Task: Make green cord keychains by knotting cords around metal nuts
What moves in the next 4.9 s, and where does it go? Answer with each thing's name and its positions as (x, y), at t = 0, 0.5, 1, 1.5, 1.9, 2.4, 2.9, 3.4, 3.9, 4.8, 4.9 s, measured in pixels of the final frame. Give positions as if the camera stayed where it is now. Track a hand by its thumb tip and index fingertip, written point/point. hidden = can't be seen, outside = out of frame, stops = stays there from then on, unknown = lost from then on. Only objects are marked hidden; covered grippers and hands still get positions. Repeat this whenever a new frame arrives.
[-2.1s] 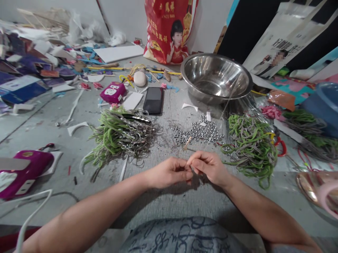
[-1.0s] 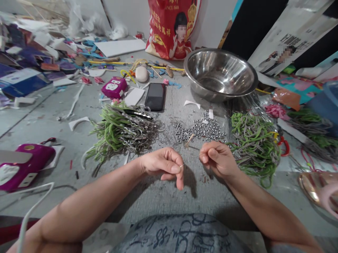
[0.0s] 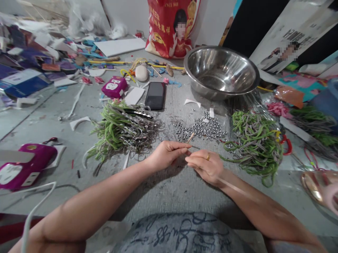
thin clear string loop: (187, 153) (192, 162) (187, 147) (187, 147) (192, 154) (192, 160) (186, 152) (184, 138) (190, 152) (194, 161) (194, 163)
left hand: (190, 151)/(193, 149) (194, 172)/(197, 179) (181, 149)/(188, 147) (187, 147)/(191, 138) (192, 165)/(198, 166) (192, 169)/(194, 174) (185, 158)/(196, 151) (179, 144)/(186, 125) (192, 160)/(196, 152) (191, 166)/(197, 164) (190, 166)/(196, 165)
right hand: (189, 165)/(182, 161) (194, 157)/(192, 161) (208, 140)/(205, 143) (190, 160)/(184, 158) (193, 155)/(193, 158) (191, 152)/(196, 157) (207, 136)/(208, 141) (194, 152)/(191, 148) (193, 155)/(192, 158) (195, 151)/(190, 151) (193, 152)/(189, 151)

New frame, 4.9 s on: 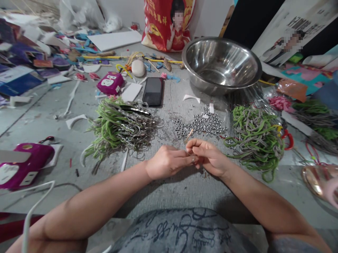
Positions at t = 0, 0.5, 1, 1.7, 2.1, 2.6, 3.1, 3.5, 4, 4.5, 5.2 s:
thin clear string loop: (193, 160) (195, 164) (194, 163) (193, 163) (192, 160) (188, 148) (188, 147) (189, 146) (189, 148) (189, 149) (189, 151)
left hand: (189, 163)/(196, 161) (190, 169)/(196, 165) (191, 170)/(194, 164) (193, 171)/(192, 164) (191, 165)/(191, 164) (192, 151)/(192, 156) (189, 147)/(190, 151) (190, 149)/(192, 152) (191, 148)/(185, 150) (192, 150)/(187, 160) (189, 147)/(188, 158)
right hand: (191, 149)/(188, 148) (187, 156)/(182, 151) (186, 156)/(180, 150) (186, 157)/(179, 150) (185, 152)/(181, 150) (190, 146)/(189, 155) (189, 149)/(187, 151) (192, 151)/(189, 151) (192, 153)/(188, 153) (190, 152)/(188, 155) (194, 153)/(191, 155)

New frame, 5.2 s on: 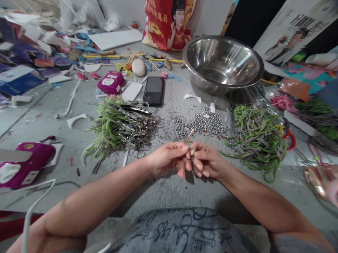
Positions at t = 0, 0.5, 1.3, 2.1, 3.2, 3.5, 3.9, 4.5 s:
left hand: (189, 147)/(189, 158) (189, 149)/(189, 158) (191, 150)/(191, 159) (194, 152)/(190, 160) (191, 158)/(193, 167) (190, 157)/(192, 169) (190, 153)/(192, 162) (188, 150)/(187, 151)
right hand: (195, 153)/(191, 155) (196, 153)/(191, 156) (194, 151)/(193, 155) (196, 154)/(193, 157) (196, 154)/(194, 162) (195, 156)/(194, 164) (194, 151)/(193, 158) (189, 147)/(191, 152)

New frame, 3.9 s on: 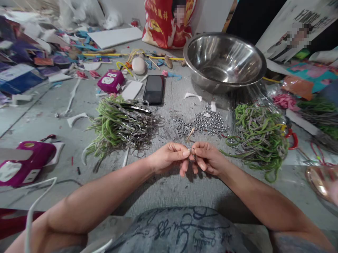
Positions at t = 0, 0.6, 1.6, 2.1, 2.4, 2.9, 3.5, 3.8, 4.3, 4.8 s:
left hand: (190, 153)/(192, 161) (188, 149)/(188, 150) (182, 151)/(179, 156) (184, 149)/(181, 157) (191, 147)/(187, 153) (191, 147)/(187, 154) (191, 148)/(188, 159) (190, 146)/(186, 154) (190, 146)/(188, 156) (191, 147)/(186, 158)
right hand: (194, 150)/(193, 157) (190, 146)/(192, 152) (185, 153)/(188, 157) (186, 149)/(189, 154) (190, 145)/(190, 150) (191, 148)/(189, 152) (191, 149)/(190, 156) (191, 146)/(190, 152) (192, 148)/(192, 153) (193, 149)/(193, 157)

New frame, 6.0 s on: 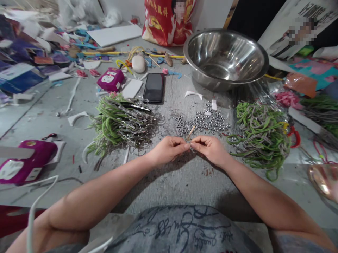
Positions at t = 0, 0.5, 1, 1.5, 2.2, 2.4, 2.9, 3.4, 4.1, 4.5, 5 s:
left hand: (191, 145)/(187, 153) (186, 153)/(182, 154) (185, 152)/(181, 156) (190, 150)/(185, 153) (194, 152)/(187, 154) (192, 150)/(185, 150) (191, 147)/(191, 155) (192, 146)/(187, 155) (192, 143)/(189, 150) (192, 141)/(186, 145) (195, 147)/(187, 152)
right hand: (190, 144)/(190, 149) (189, 148)/(191, 151) (191, 148)/(193, 153) (192, 144)/(194, 148) (191, 144)/(193, 150) (192, 144)/(192, 150) (192, 146)/(193, 154) (192, 147)/(196, 155) (192, 144)/(196, 153) (193, 139)/(191, 145) (191, 144)/(193, 152)

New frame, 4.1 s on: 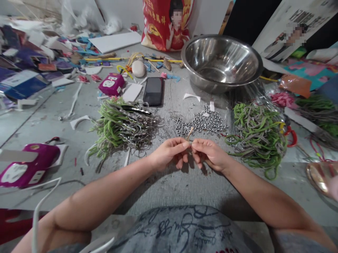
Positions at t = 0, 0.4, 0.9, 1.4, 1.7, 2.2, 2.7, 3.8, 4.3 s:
thin clear string loop: (191, 144) (189, 143) (190, 146) (190, 151) (189, 150) (189, 146) (189, 143) (186, 146) hidden
green cord: (230, 154) (230, 154) (230, 154) (230, 154) (230, 154) (230, 154) (230, 154) (230, 154) (223, 148)
left hand: (191, 144)/(188, 150) (191, 141)/(185, 146) (194, 147)/(187, 153) (190, 151)/(187, 159) (189, 149)/(183, 159) (189, 145)/(182, 156) (186, 146)/(187, 147) (183, 149)/(181, 151) (183, 149)/(179, 152)
right hand: (191, 145)/(195, 154) (192, 140)/(190, 146) (190, 145)/(192, 152) (193, 148)/(195, 158) (193, 148)/(195, 161) (192, 146)/(193, 156) (190, 144)/(190, 147) (188, 147)/(189, 149) (222, 148)/(224, 149)

